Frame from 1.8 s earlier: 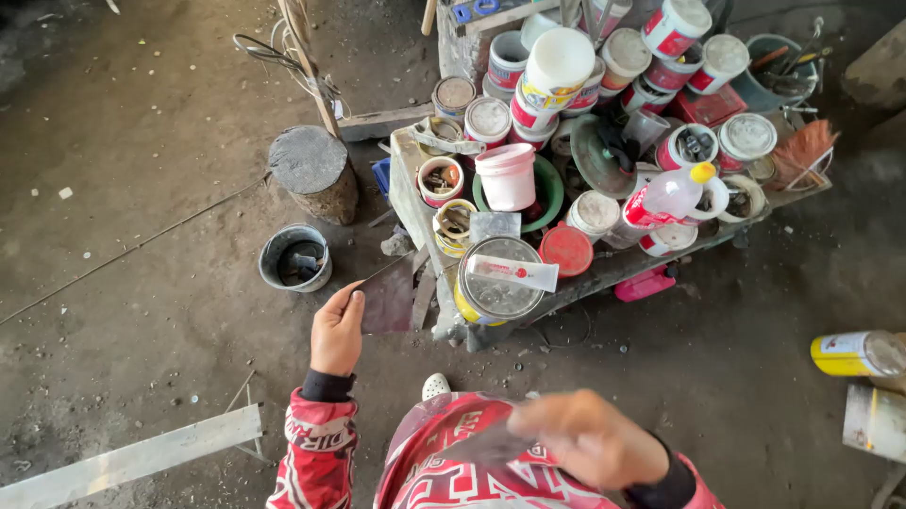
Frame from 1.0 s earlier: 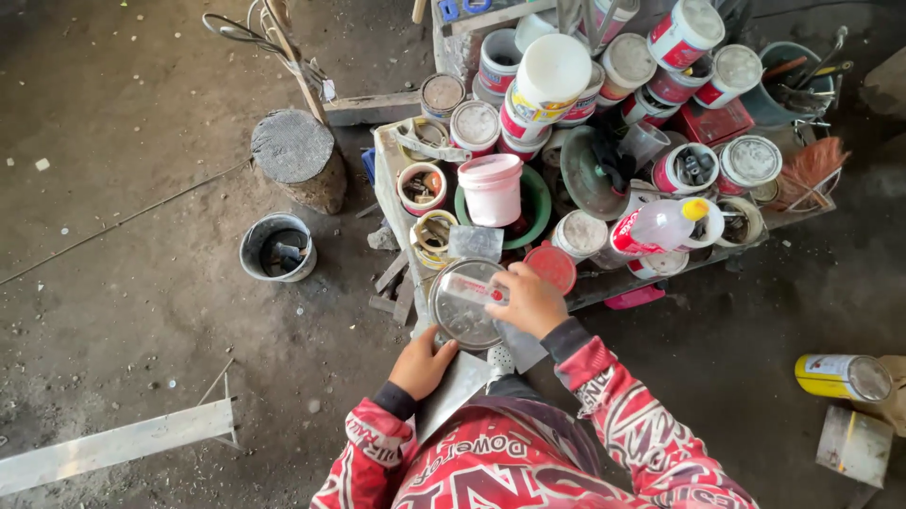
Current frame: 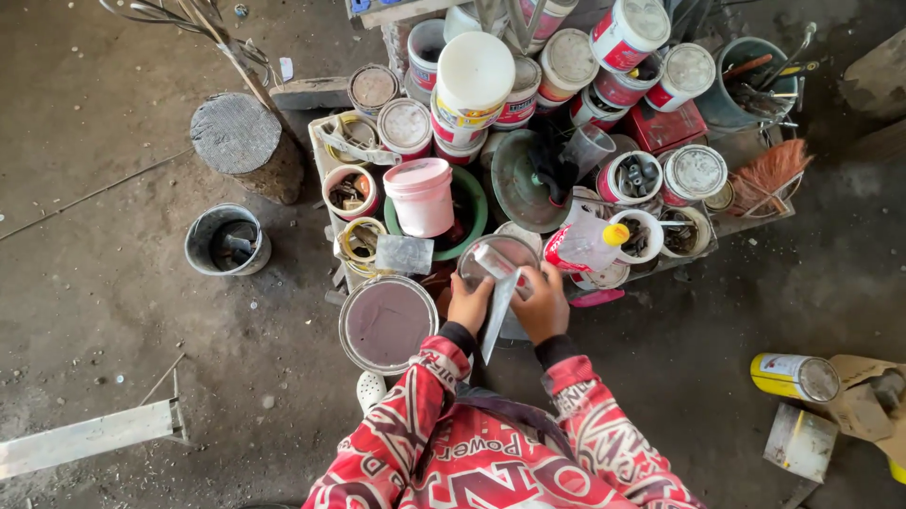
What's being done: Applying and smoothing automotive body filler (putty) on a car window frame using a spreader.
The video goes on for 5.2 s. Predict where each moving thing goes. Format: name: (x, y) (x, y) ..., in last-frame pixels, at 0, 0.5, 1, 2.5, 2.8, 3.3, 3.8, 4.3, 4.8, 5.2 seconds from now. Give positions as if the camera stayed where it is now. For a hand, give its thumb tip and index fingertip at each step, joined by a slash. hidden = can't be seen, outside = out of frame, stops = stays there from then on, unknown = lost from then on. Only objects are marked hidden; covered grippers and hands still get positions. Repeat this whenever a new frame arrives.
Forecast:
large metal putty spreader plate: (497, 311) (451, 380) (379, 483) (256, 373) (276, 329) (363, 318) (337, 340) (346, 342) (362, 331) (310, 333)
small metal putty spreader: (515, 324) (504, 321) (488, 375) (380, 326) (379, 339) (363, 386) (370, 371) (359, 372) (403, 352) (370, 361)
left hand: (490, 277)/(468, 267) (466, 331)/(479, 326) (410, 427)/(414, 431) (215, 374)/(230, 361) (238, 330)/(260, 316) (334, 303)/(354, 296) (309, 330)/(330, 312) (315, 330)/(340, 313) (335, 321)/(355, 305) (278, 326)/(293, 301)
right hand: (510, 290)/(523, 267) (494, 285)/(510, 259) (514, 326)/(508, 322) (398, 332)/(385, 317) (396, 354)/(387, 329) (378, 399)/(362, 375) (382, 394)/(363, 380) (374, 388)/(354, 378) (405, 385)/(419, 330) (389, 391)/(375, 350)

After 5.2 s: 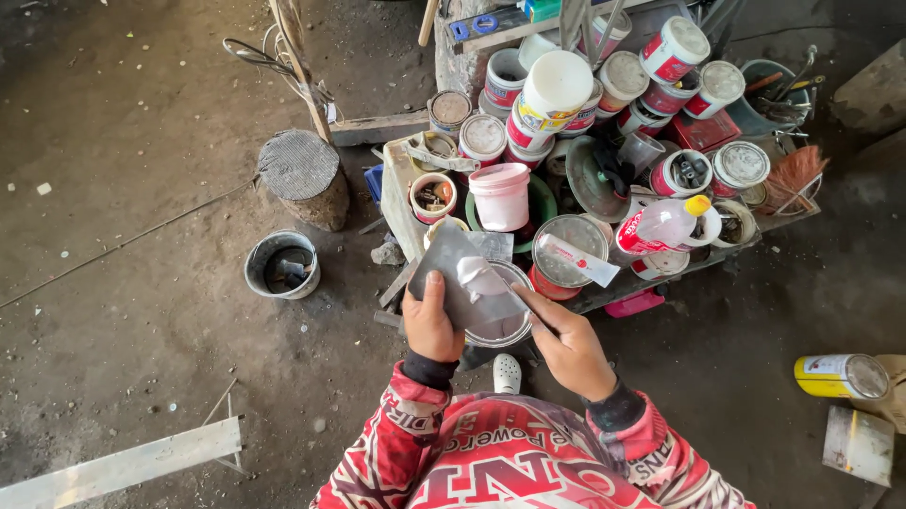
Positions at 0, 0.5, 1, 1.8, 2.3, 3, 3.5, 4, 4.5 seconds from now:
large metal putty spreader plate: (460, 279) (474, 281) (459, 285) (484, 320) (509, 312) (489, 306) (459, 317) (438, 324) (417, 344)
small metal putty spreader: (515, 298) (501, 296) (514, 303) (502, 251) (537, 253) (499, 241) (456, 255) (438, 262) (415, 283)
white and red hardener tube: (579, 260) (579, 260) (579, 260) (579, 260) (579, 260) (579, 260) (584, 253) (618, 261) (561, 284)
left hand: (435, 271)/(442, 253) (466, 291)/(467, 267) (430, 275)/(441, 258) (465, 298)/(484, 291) (488, 296)/(500, 291) (465, 293)/(476, 289) (430, 308)/(439, 300) (410, 318)/(420, 309) (386, 338)/(399, 331)
right hand: (534, 323)/(520, 288) (493, 341)/(482, 311) (516, 335)/(500, 295) (591, 251)/(579, 218) unknown

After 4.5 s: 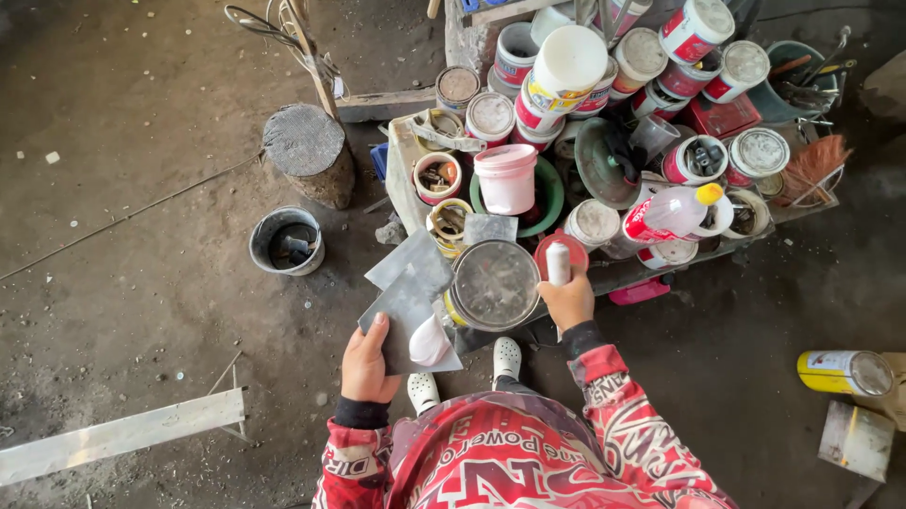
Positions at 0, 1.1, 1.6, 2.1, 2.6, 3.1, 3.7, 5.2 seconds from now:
large metal putty spreader plate: (409, 324) (419, 392) (391, 389) (387, 384) (397, 399) (399, 402) (399, 402) (378, 386)
small metal putty spreader: (409, 263) (432, 319) (404, 321) (397, 318) (410, 330) (416, 332) (412, 332) (396, 321)
white and red hardener tube: (559, 269) (452, 340) (478, 360) (413, 401) (388, 445) (379, 468) (362, 488) (409, 355)
left hand: (378, 317)/(391, 311) (406, 372)/(422, 357) (373, 373)/(388, 366) (363, 370)/(379, 366) (379, 385)/(397, 380) (383, 385)/(401, 383) (383, 386)/(402, 377) (353, 369)/(372, 362)
right hand: (545, 282)/(562, 270) (441, 351)/(463, 297) (472, 341)/(480, 314) (447, 372)/(444, 339) (441, 384)/(434, 363) (447, 394)/(440, 375) (449, 402)/(439, 383) (466, 292)/(473, 266)

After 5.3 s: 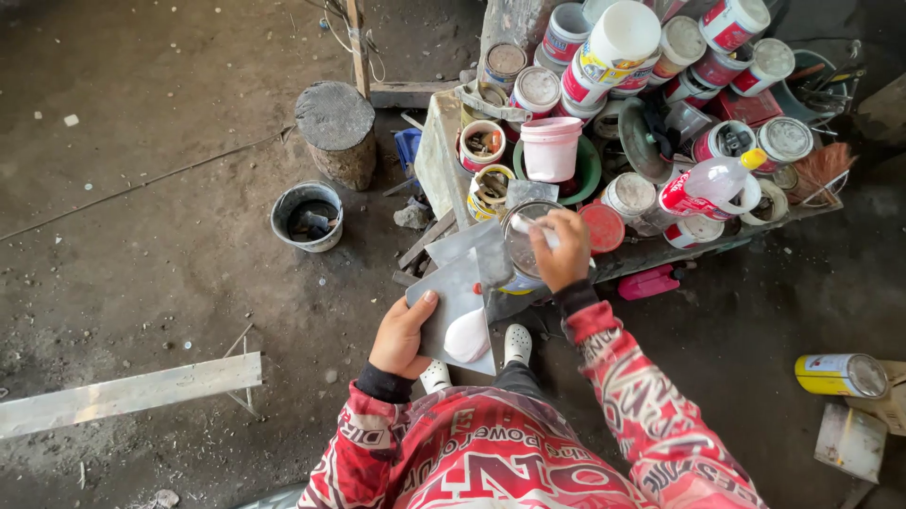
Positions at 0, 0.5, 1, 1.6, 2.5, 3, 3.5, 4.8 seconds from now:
large metal putty spreader plate: (453, 312) (453, 316) (447, 289) (441, 287) (425, 278) (420, 282) (422, 279) (418, 274)
small metal putty spreader: (473, 250) (532, 254) (502, 276) (491, 302) (485, 288) (492, 305) (459, 304) (467, 283)
white and red hardener tube: (539, 233) (547, 257) stops
left hand: (432, 294)/(448, 291) (433, 298)/(453, 286) (440, 302)/(439, 278) (409, 280)/(416, 267) (411, 282)/(418, 274) (391, 279)/(401, 266) (411, 300)/(410, 274) (410, 281)/(412, 271)
right hand: (533, 235)/(540, 221) (570, 249)/(532, 229) (483, 320)/(472, 288) (493, 337)/(484, 303) (478, 335)/(462, 311) (491, 325)/(474, 294) (465, 350)/(445, 327) (470, 334)/(449, 310)

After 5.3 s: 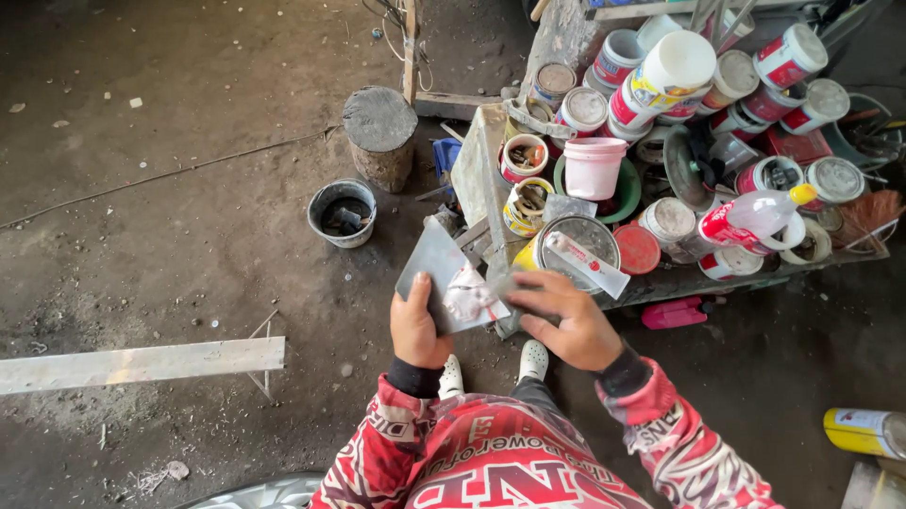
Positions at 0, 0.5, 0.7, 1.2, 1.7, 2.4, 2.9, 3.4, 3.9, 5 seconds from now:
large metal putty spreader plate: (449, 279) (461, 273) (452, 271) (456, 269) (451, 276) (456, 268) (461, 268) (472, 282) (463, 277) (457, 271)
small metal putty spreader: (518, 293) (493, 306) (511, 299) (503, 298) (537, 292) (506, 288) (512, 288) (531, 275) (518, 303) (514, 288)
left hand: (426, 276)/(434, 264) (446, 286)/(447, 265) (439, 281)/(441, 266) (439, 279)/(436, 266) (427, 272)/(434, 263) (447, 277)/(452, 268) (453, 280)/(456, 272) (456, 288)/(459, 274) (450, 282)/(448, 267) (448, 276)/(447, 265)
right hand: (528, 321)/(514, 292) (494, 346)/(477, 319) (514, 349)/(500, 321) (509, 343)/(496, 314) (533, 321)/(525, 290) (506, 337)/(494, 311) (510, 338)/(496, 308) (526, 315)/(516, 282) (523, 349)/(511, 316) (505, 334)/(495, 307)

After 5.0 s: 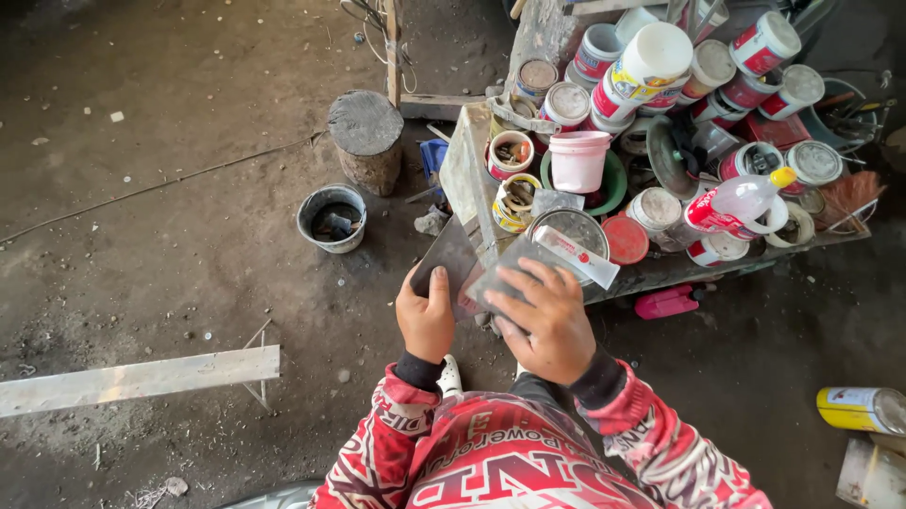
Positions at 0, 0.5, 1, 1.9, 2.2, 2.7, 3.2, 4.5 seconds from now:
large metal putty spreader plate: (447, 263) (453, 273) (464, 276) (446, 268) (458, 281) (437, 262) (445, 260) (464, 262)
small metal putty spreader: (505, 276) (505, 290) (503, 266) (494, 289) (508, 296) (511, 275) (507, 275) (496, 288)
left hand: (439, 268)/(438, 258) (438, 270)/(442, 262) (451, 284)/(450, 266) (429, 280)/(426, 265) (432, 278)/(438, 264) (428, 266)/(430, 256) (438, 270)/(439, 257) (455, 278)/(455, 257)

